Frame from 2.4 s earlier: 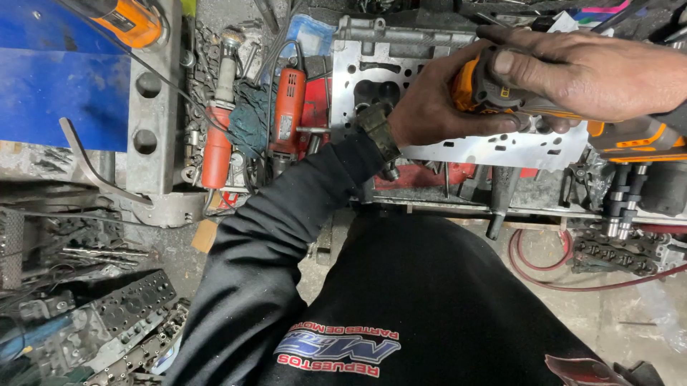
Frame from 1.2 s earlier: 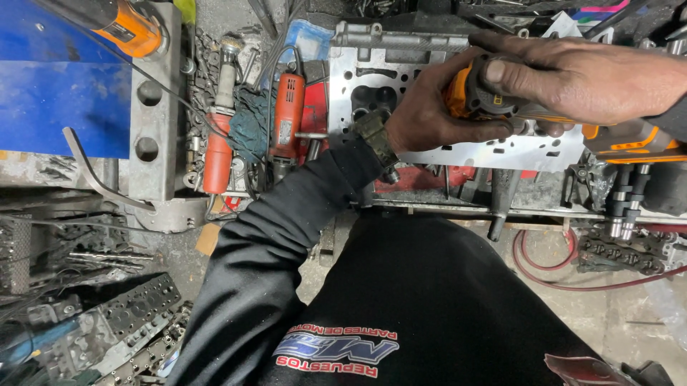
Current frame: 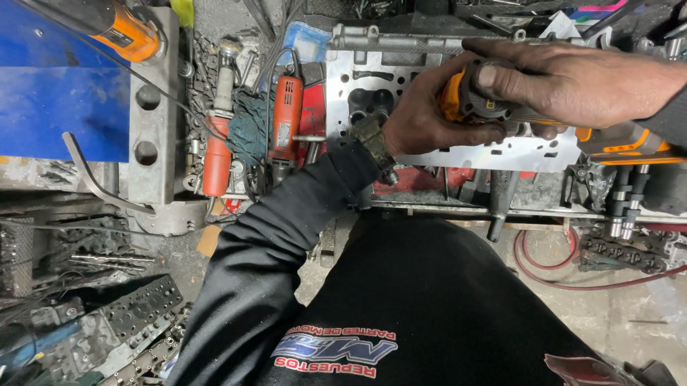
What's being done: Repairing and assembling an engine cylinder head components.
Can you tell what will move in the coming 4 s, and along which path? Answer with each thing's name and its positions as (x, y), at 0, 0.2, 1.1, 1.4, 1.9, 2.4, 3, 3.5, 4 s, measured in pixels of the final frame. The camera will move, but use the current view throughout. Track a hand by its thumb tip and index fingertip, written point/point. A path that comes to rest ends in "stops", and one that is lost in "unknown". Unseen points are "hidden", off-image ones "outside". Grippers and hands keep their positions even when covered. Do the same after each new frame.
orange cordless drill: (547, 113) (548, 112) (548, 111) (547, 112) (546, 110) (545, 114) (544, 124) (543, 128) (548, 119)
left hand: (493, 141)/(497, 79) (493, 141)/(497, 80) (490, 141)/(495, 77) (489, 141)/(494, 77) (481, 142)/(486, 67) (477, 141)/(483, 70) (474, 140)/(483, 66) (481, 135)/(486, 64) (489, 132)/(493, 60)
right hand: (491, 78)/(483, 46) (493, 78)/(486, 48) (491, 82)/(483, 55) (487, 82)/(480, 54) (486, 80)/(471, 54) (487, 84)/(481, 62) (485, 81)/(476, 93) (486, 74)/(481, 92) (494, 71)/(484, 88)

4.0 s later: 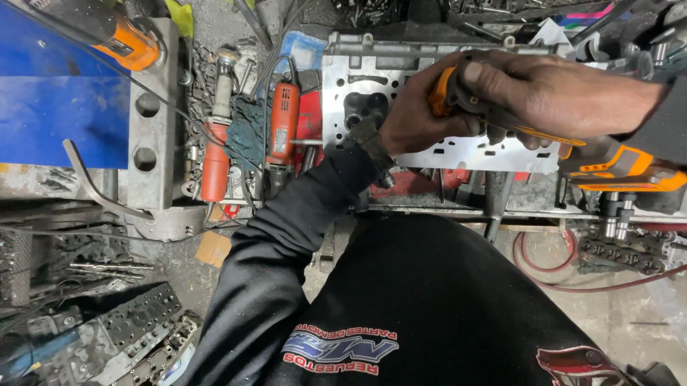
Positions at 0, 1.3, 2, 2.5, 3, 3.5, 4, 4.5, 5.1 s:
orange cordless drill: (531, 122) (668, 114) (624, 124) (617, 86) (583, 93) (583, 90) (579, 94) (575, 97) (570, 101)
left hand: (477, 136)/(478, 66) (622, 141)/(654, 49) (578, 160)/(608, 58) (578, 135)/(596, 53) (565, 156)/(581, 79) (564, 138)/(585, 74) (559, 138)/(574, 79) (556, 140)/(568, 78) (547, 145)/(566, 63)
right hand: (477, 77)/(471, 94) (673, 56)/(633, 98) (611, 81)/(604, 108) (582, 176)/(614, 69) (551, 109)/(632, 92) (586, 110)/(630, 91) (577, 114)/(623, 85) (573, 111)/(618, 89) (567, 114)/(608, 92)

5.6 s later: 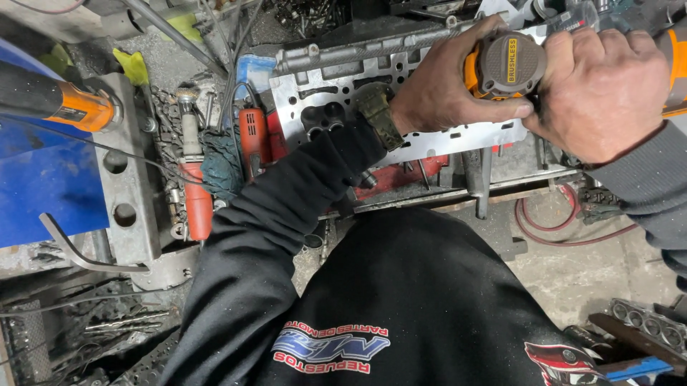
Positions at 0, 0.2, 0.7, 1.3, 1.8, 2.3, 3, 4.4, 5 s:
orange cordless drill: (535, 66) (534, 66) (531, 68) (533, 69) (535, 70) (532, 70) (530, 71) (563, 47) outside
left hand: (520, 116)/(518, 40) (518, 116)/(516, 37) (517, 117)/(512, 40) (520, 119)/(509, 59) (518, 119)/(511, 43) (514, 119)/(505, 40) (513, 120)/(504, 48) (583, 110)/(577, 48) outside
right hand: (535, 84)/(567, 44) (532, 79)/(565, 45) (529, 83)/(563, 48) (528, 86)/(559, 49) (531, 83)/(560, 46) (531, 89)/(555, 44) (528, 85)/(549, 42) (578, 65)/(593, 28) outside

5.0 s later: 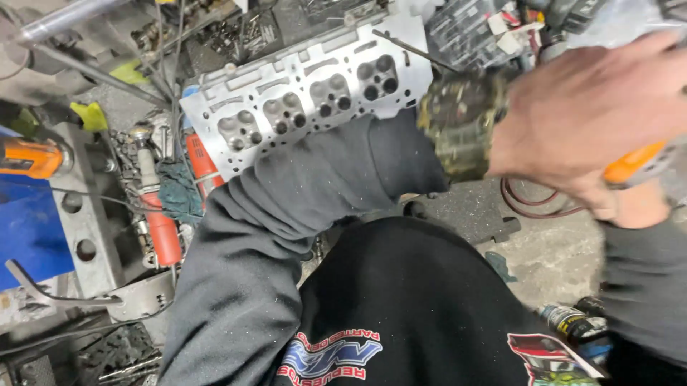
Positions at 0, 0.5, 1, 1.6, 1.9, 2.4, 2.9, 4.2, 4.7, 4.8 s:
orange cordless drill: (639, 161) (653, 136) outside (667, 96) outside outside outside outside outside outside
left hand: (629, 181)/(659, 83) (446, 213)/(438, 198) (468, 201)/(461, 190) (468, 193)/(464, 180) (474, 185)/(470, 174) (591, 132)/(584, 117) (648, 3)/outside (677, 69)/(670, 33) outside outside
right hand: (686, 234)/(681, 136) (601, 140)/(617, 133) outside (620, 102)/(625, 96) outside outside outside outside outside outside

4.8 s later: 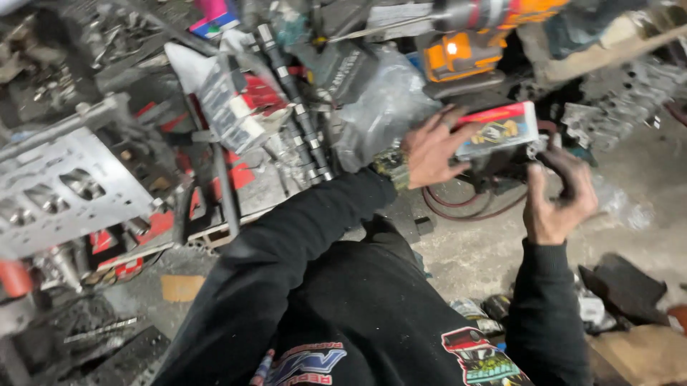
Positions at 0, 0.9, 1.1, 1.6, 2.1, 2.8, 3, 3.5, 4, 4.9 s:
shallow workbench drawer: (220, 236) (220, 236) (189, 269) (197, 253) hidden hidden hidden hidden hidden hidden
left hand: (469, 163)/(481, 123) (30, 306)/(26, 293) (83, 297)/(80, 288) (103, 289)/(104, 281) (77, 287)/(79, 282) (43, 280)/(43, 275) (41, 283)/(42, 278) (41, 286)/(43, 280) (57, 300)/(58, 294) (104, 239)/(95, 230)
right hand: (533, 168)/(545, 156) (189, 252)/(192, 248) (166, 276)/(173, 268) (194, 277)/(195, 263) (170, 252)/(174, 245) (219, 213)/(222, 198) (222, 204)/(230, 199) (184, 213)/(194, 193) (159, 205)/(163, 192) (149, 222)/(170, 211)

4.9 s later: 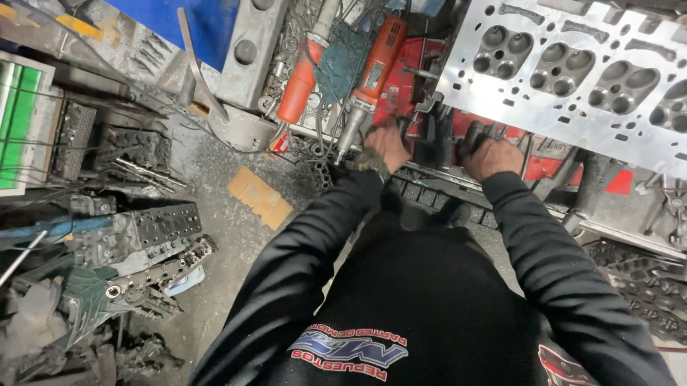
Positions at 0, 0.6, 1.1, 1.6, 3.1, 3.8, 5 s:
short steel cylindrical driver: (399, 127) (473, 142) hidden hidden (476, 141) stops
dark steel cylindrical driver: (470, 139) (485, 155) hidden hidden (491, 145) stops
long thin metal punch: hidden hidden hidden hidden outside outside (625, 47)
left hand: (398, 131)/(394, 116) (480, 190)/(478, 157) (474, 178)/(491, 143) (478, 181)/(504, 148) outside (408, 128)/(410, 156) (445, 112)/(450, 123)
right hand: (469, 153)/(490, 156) (496, 169)/(495, 173) (485, 162)/(498, 162) (561, 225)/(572, 223) outside outside (656, 24)/(677, 46)

